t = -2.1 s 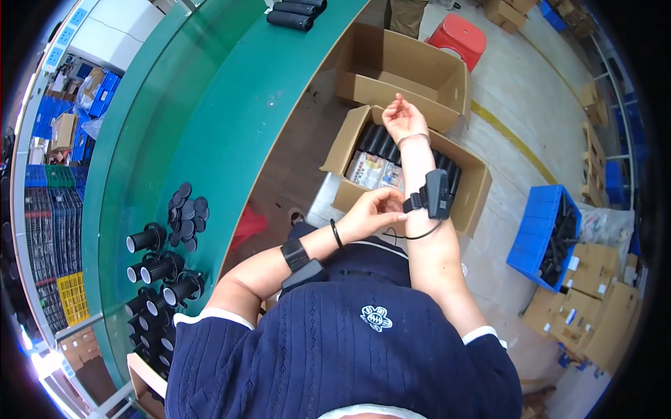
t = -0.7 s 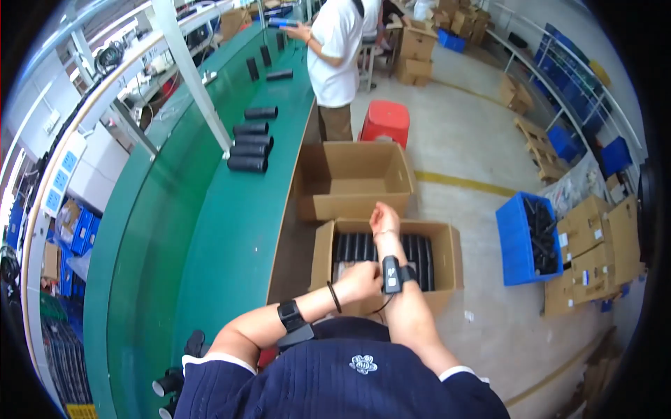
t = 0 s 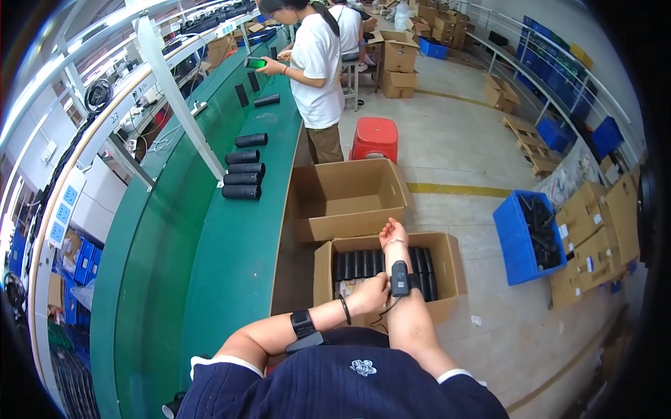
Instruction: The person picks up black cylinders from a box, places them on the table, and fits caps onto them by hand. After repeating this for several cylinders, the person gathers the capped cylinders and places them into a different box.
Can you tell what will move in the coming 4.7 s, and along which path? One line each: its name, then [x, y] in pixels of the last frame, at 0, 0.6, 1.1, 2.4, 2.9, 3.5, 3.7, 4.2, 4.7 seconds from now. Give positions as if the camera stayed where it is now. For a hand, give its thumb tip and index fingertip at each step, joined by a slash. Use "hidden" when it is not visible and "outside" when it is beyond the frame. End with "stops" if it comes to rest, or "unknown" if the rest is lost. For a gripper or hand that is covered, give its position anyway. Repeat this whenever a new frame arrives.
left hand: [389, 284]/[387, 284] [395, 280]/[393, 287] [386, 279]/[381, 290] [380, 292]/[376, 295] [394, 274]/[392, 282] [354, 263]/[353, 265] [341, 272]/[337, 273] [340, 272]/[329, 270] [339, 271]/[331, 271]
right hand: [391, 218]/[391, 218] [403, 211]/[402, 209] [402, 216]/[400, 212] [392, 215]/[389, 211] [424, 239]/[422, 236] [416, 304]/[417, 306] [400, 296]/[406, 288] [382, 272]/[375, 269] [400, 268]/[406, 262]

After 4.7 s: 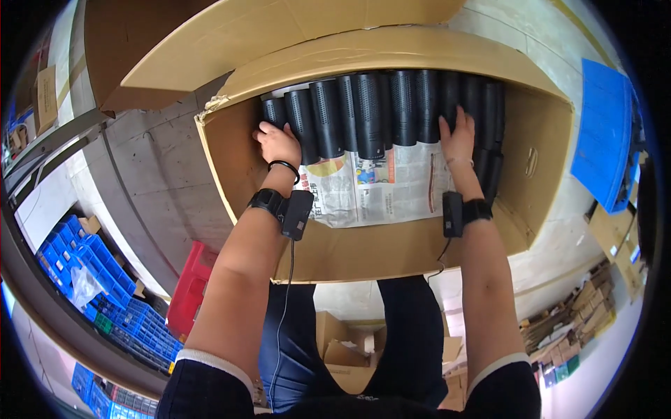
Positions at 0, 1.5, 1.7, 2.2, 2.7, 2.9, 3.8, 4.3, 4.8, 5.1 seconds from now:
bunch of black cylinders: [369, 113] [359, 124] [360, 124] [373, 152] [388, 281] [368, 394] [114, 382] [117, 364] hidden hidden
black plastic cylinder: hidden hidden hidden hidden hidden hidden [139, 400] [151, 392] outside outside
left hand: [284, 125]/[265, 127] [303, 116]/[316, 116] [303, 112]/[317, 114] [316, 149]/[334, 146] [298, 310]/[339, 273] outside/[297, 394] [129, 405]/[126, 396] [137, 401]/[137, 380] outside/[144, 403] outside/[149, 410]
right hand: [441, 118]/[456, 105] [417, 115]/[400, 109] [416, 116]/[398, 110] [431, 157]/[409, 141] [467, 321]/[439, 256] outside/[433, 389] [87, 394]/[91, 372] [71, 361]/[74, 338] [66, 331]/[46, 299] [66, 358]/[54, 344]

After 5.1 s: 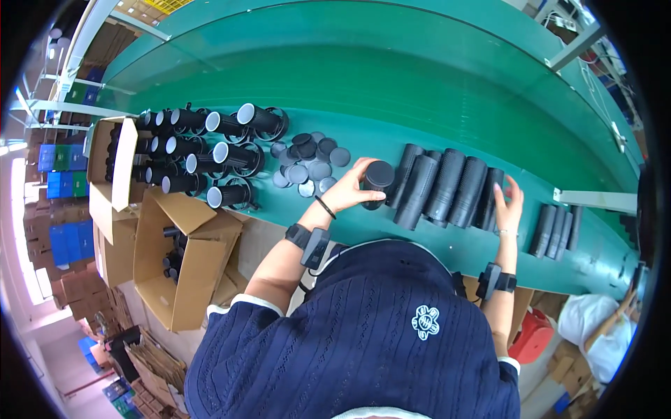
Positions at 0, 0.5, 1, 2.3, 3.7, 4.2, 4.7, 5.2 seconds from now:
black plastic cylinder: [377, 183] [374, 186] [377, 184] [531, 131] stops
black plastic cylinder: hidden hidden hidden [388, 179] [484, 104] [521, 120] stops
black plastic cylinder: hidden hidden hidden hidden [400, 178] [407, 185] [409, 161] [382, 177]
left hand: [384, 197]/[382, 160] [383, 190]/[384, 168] [385, 192]/[382, 164] [396, 198]/[394, 164] [404, 190]/[404, 155] [392, 190]/[395, 168] [377, 142]/[391, 135] [390, 192]/[390, 157]
right hand: [492, 189]/[503, 175] [385, 182]/[379, 167] [388, 178]/[379, 166] [475, 139]/[473, 132] [484, 125]/[496, 108] [401, 174]/[393, 170] [396, 194]/[408, 144] [400, 165]/[391, 152]

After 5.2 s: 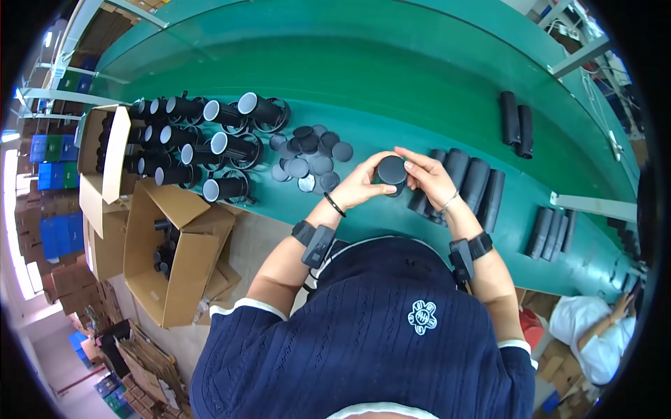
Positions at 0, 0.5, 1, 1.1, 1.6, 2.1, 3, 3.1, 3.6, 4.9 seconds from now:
black plastic cylinder: [392, 175] [392, 172] [409, 175] [407, 177] [401, 168] [398, 170] [500, 118] [506, 113] [520, 131] [520, 131]
black plastic cylinder: hidden hidden hidden hidden hidden hidden [447, 174] [435, 173] [405, 184] [458, 94]
left hand: [396, 190]/[396, 155] [398, 171]/[399, 150] [378, 166]/[380, 144] [381, 169]/[383, 148] [401, 176]/[393, 141] [408, 193]/[404, 150] [439, 195]/[449, 154] [428, 195]/[434, 158] [411, 205]/[411, 170] [420, 172]/[417, 152]
right hand: [407, 163]/[397, 149] [408, 160]/[399, 148] [386, 158]/[379, 145] [387, 155]/[380, 144] [416, 148]/[405, 139] [393, 203]/[403, 163] [495, 129]/[504, 118] [486, 124]/[488, 119] [417, 180]/[409, 170] [520, 215]/[533, 209]

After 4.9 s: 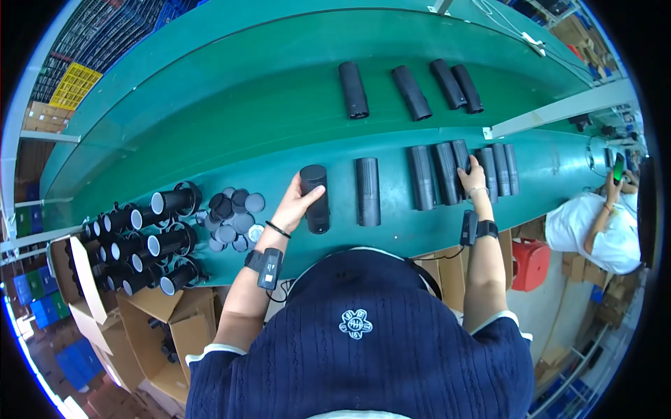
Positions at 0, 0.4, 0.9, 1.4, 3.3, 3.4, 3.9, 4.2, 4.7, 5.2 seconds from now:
black plastic cylinder: [316, 198] [302, 212] [280, 212] [305, 196] [309, 107] stops
black plastic cylinder: [367, 191] [367, 191] [367, 191] [367, 191] [289, 209] [283, 207] [271, 211] [268, 159] [261, 115] [261, 115]
black plastic cylinder: [421, 177] [421, 177] [421, 177] [421, 177] [421, 177] [421, 177] [421, 177] [421, 177] [421, 177] [326, 199]
black plastic cylinder: [461, 168] [403, 198] [385, 199] stops
left hand: [324, 192]/[316, 171] [326, 221]/[313, 188] [290, 200]/[284, 179] [322, 204]/[300, 158] [274, 194]/[288, 187] [274, 194]/[283, 184] [279, 199]/[275, 183] [246, 190]/[254, 180] [268, 209]/[273, 202] [324, 222]/[308, 192]
right hand: [458, 167]/[469, 154] [419, 188]/[429, 169] [419, 176]/[431, 157] [334, 217]/[325, 177] [301, 192]/[291, 185] [294, 188]/[285, 183] [293, 210]/[284, 183] [284, 178]/[286, 138] [335, 136]/[346, 111] [329, 204]/[322, 185]

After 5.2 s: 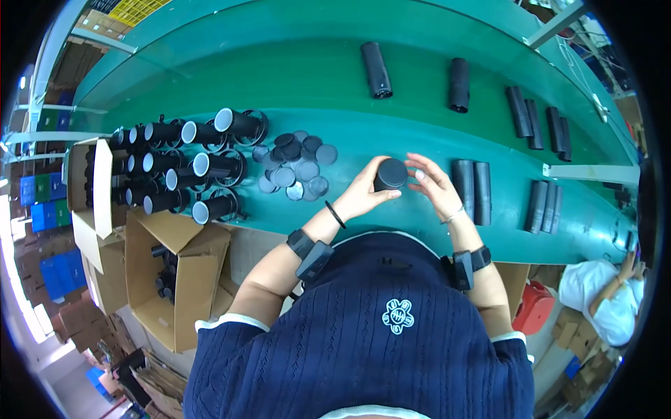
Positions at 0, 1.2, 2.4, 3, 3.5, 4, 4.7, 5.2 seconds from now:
black plastic cylinder: [390, 176] [420, 95] [440, 85] stops
black plastic cylinder: [463, 189] [463, 189] [408, 197] [414, 193] [528, 201] [526, 208] stops
black plastic cylinder: [482, 193] [482, 193] [482, 193] [482, 193] [482, 193] [494, 200] [476, 207] [475, 195]
left hand: [401, 192]/[392, 159] [332, 155]/[343, 147] [413, 218]/[420, 180] [408, 202]/[408, 175] [459, 181]/[441, 160] [458, 210]/[467, 178] [449, 229]/[454, 186] [458, 185]/[445, 168]
right hand: [414, 177]/[410, 157] [420, 121]/[436, 105] [428, 191]/[422, 177] [419, 203]/[418, 178] [512, 214]/[532, 208] [480, 196]/[477, 181] [459, 205]/[454, 188] [453, 213]/[473, 185]

